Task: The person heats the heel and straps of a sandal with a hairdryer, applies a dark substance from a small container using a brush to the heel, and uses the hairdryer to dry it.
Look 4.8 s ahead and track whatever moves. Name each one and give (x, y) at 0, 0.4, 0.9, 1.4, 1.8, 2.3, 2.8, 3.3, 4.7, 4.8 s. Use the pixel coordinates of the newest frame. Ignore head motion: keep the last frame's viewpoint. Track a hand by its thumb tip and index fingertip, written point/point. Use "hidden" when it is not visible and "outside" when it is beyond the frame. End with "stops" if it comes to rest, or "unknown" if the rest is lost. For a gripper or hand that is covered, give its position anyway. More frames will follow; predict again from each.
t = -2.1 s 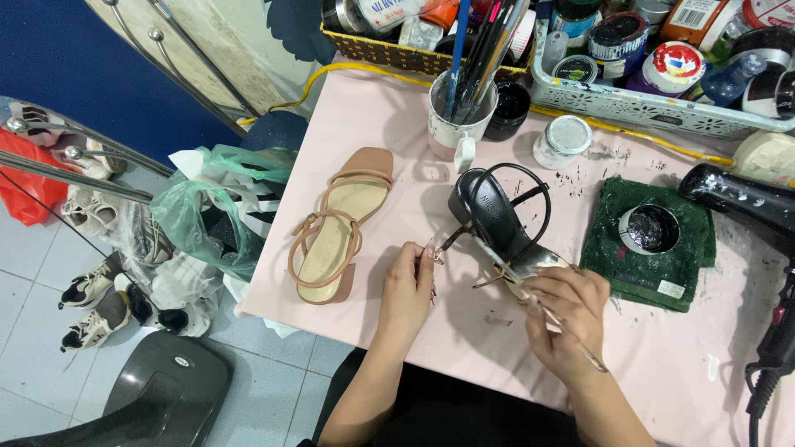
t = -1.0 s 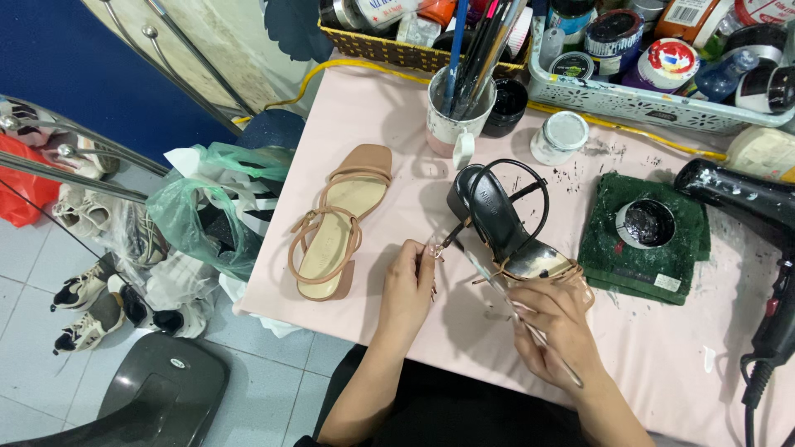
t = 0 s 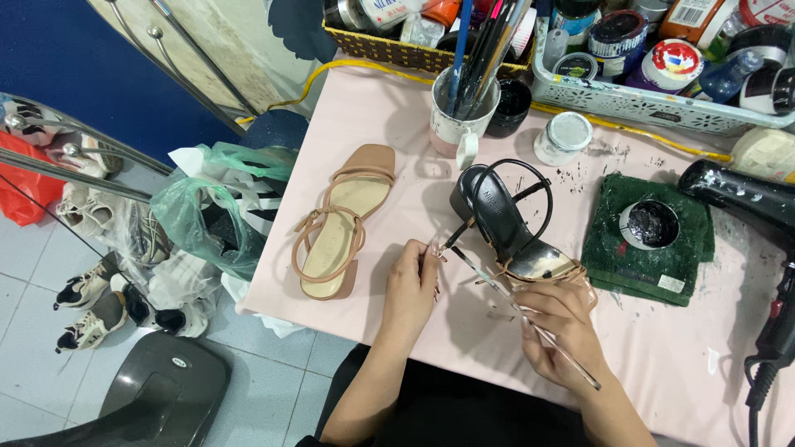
thin paintbrush: (523, 315) (535, 311) (536, 298) (537, 300) (535, 297) (533, 299) (534, 299) (532, 300) (531, 295) (537, 302)
right hand: (519, 319)/(519, 313) (539, 311)/(546, 309) (538, 293)/(553, 297) (536, 293)/(551, 297) (536, 292)/(550, 298) (531, 296)/(546, 298) (527, 292)/(535, 294) (525, 289)/(537, 294) stops

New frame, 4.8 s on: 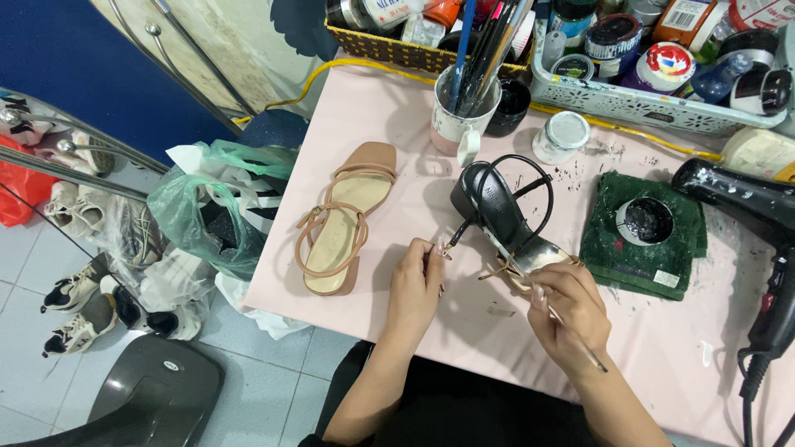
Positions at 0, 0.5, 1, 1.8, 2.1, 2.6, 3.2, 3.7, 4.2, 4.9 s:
black and tan heeled sandal: (509, 230) (509, 229) (509, 230) (509, 232) (509, 232) (509, 240) (520, 241) (540, 240) (544, 243) (537, 236)
thin paintbrush: (540, 298) (539, 291) (534, 288) (538, 300) (534, 302) (735, 282) (754, 282) (740, 318) (644, 310) (609, 286)
left hand: (438, 248)/(439, 259) (440, 249)/(438, 260) (440, 250)/(438, 262) (438, 249)/(438, 261) (439, 250)/(439, 262) (438, 256)/(437, 265) (446, 252)/(445, 265) (487, 219)/(482, 225) (501, 193)/(493, 200) (497, 192)/(491, 198)
right hand: (530, 281)/(539, 287) (533, 280)/(546, 290) (529, 283)/(542, 288) (529, 288)/(541, 298) (527, 290)/(529, 292) (769, 316)/(791, 321) (750, 268)/(759, 279) (752, 307)/(773, 320) (634, 294)/(663, 301) (589, 270)/(611, 275)

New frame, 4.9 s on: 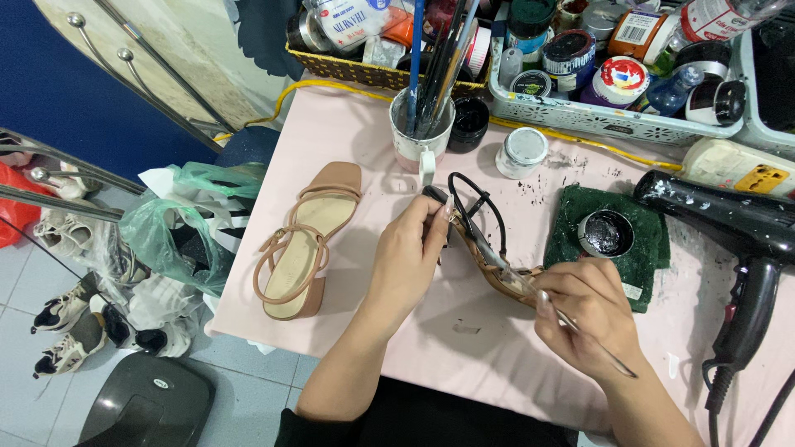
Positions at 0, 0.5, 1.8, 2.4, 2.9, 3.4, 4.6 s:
thin paintbrush: (554, 308) (550, 304) (557, 319) (554, 325) (554, 329) (560, 331) (692, 307)
left hand: (447, 214)/(443, 220) (447, 214)/(443, 222) (444, 214)/(441, 220) (444, 214)/(441, 220) (444, 214)/(440, 221) (444, 214)/(441, 221) (433, 236)/(430, 248)
right hand: (537, 291)/(555, 298) (537, 290)/(544, 289) (539, 299)/(557, 308) (539, 304)/(558, 317) (541, 306)/(560, 319) (541, 305)/(560, 320) (694, 323)/(710, 332)

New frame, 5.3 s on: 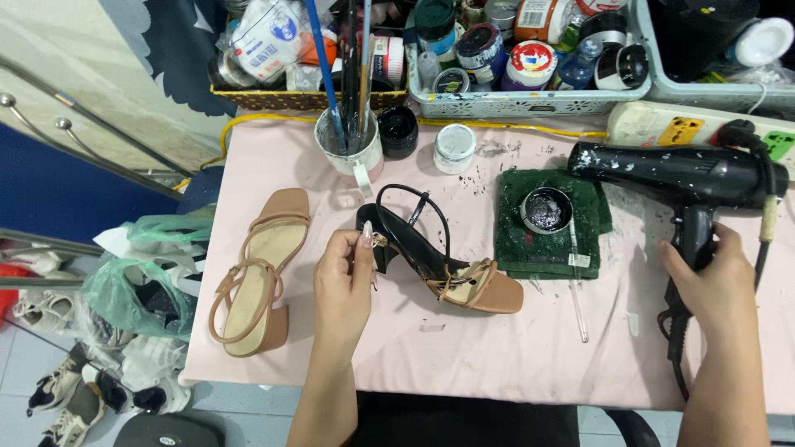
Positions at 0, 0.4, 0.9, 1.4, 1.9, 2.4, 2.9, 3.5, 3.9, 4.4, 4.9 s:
black and tan heeled sandal: (430, 262) (436, 263) (431, 268) (392, 264) (393, 263) (395, 262) (397, 263) (393, 260) (401, 271) (395, 271) (390, 272)
black hairdryer: (683, 174) (689, 183) (659, 177) (550, 243) (548, 253) (554, 273) (567, 276) (578, 279) (592, 278) (573, 274) (577, 249)
left hand: (368, 240)/(372, 251) (373, 238)/(375, 246) (364, 257)/(368, 266) (348, 313)/(352, 324) (352, 321)/(353, 326) (355, 324)/(356, 327) (355, 323)/(355, 327) (354, 321)/(351, 324) (352, 319)/(349, 322) (346, 318)/(343, 318) (352, 319)/(348, 322)
right hand: (663, 249)/(711, 236) (680, 263)/(683, 259) (639, 286)/(654, 262) (554, 309)/(567, 282) (553, 309)/(562, 282) (561, 308)/(571, 281) (577, 305)/(586, 280) (583, 304)/(594, 279) (584, 301)/(593, 277) (584, 296)/(593, 271) (584, 293)/(593, 268)

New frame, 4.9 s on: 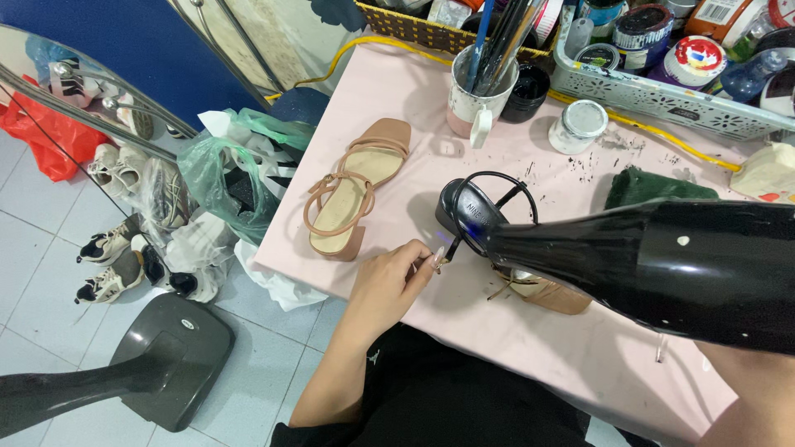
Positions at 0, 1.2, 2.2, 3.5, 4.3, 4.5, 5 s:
black and tan heeled sandal: (484, 228) (487, 228) (489, 231) (506, 231) (493, 199) (496, 198) (505, 204)
black hairdryer: (683, 267) (683, 263) (693, 261) (733, 271) (705, 249) (706, 219) (668, 162)
left hand: (435, 262)/(428, 264) (410, 245)/(420, 233) (447, 232)/(440, 181) (446, 186)/(442, 182) (445, 209)/(431, 182) (441, 216)/(431, 189) (446, 216)/(430, 191)
right hand: (677, 314)/(699, 291) (676, 309)/(699, 285) (686, 310)/(712, 289) (716, 314)/(736, 303) (704, 301)/(727, 286) (697, 283)/(722, 265) (668, 223)/(702, 194)

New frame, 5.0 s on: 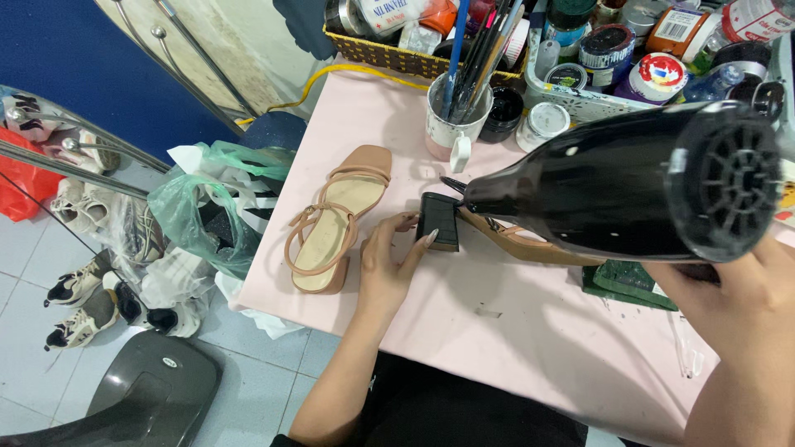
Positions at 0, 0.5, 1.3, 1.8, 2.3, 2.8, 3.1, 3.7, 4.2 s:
black and tan heeled sandal: (487, 228) (488, 227) (495, 231) (506, 252) (505, 238) (507, 214) (501, 215) (497, 216) (476, 217)
black hairdryer: (640, 184) (653, 165) (696, 143) (722, 220) (736, 223) (746, 233) (728, 218) (716, 240) (653, 254)
left hand: (429, 241)/(412, 217) (427, 239)/(410, 218) (438, 221)/(416, 196) (445, 250)/(427, 185) (427, 251)/(431, 200) (453, 249)/(432, 199) (457, 248)/(420, 184) (448, 251)/(440, 201) (445, 250)/(437, 194)
right hand: (644, 242)/(674, 215) (657, 235)/(678, 216) (686, 224)/(707, 199) (741, 301)/(744, 295) (756, 304)/(750, 305) (737, 300)/(764, 288) (713, 276)/(741, 267) (685, 276)/(734, 259) (665, 286)/(678, 261)

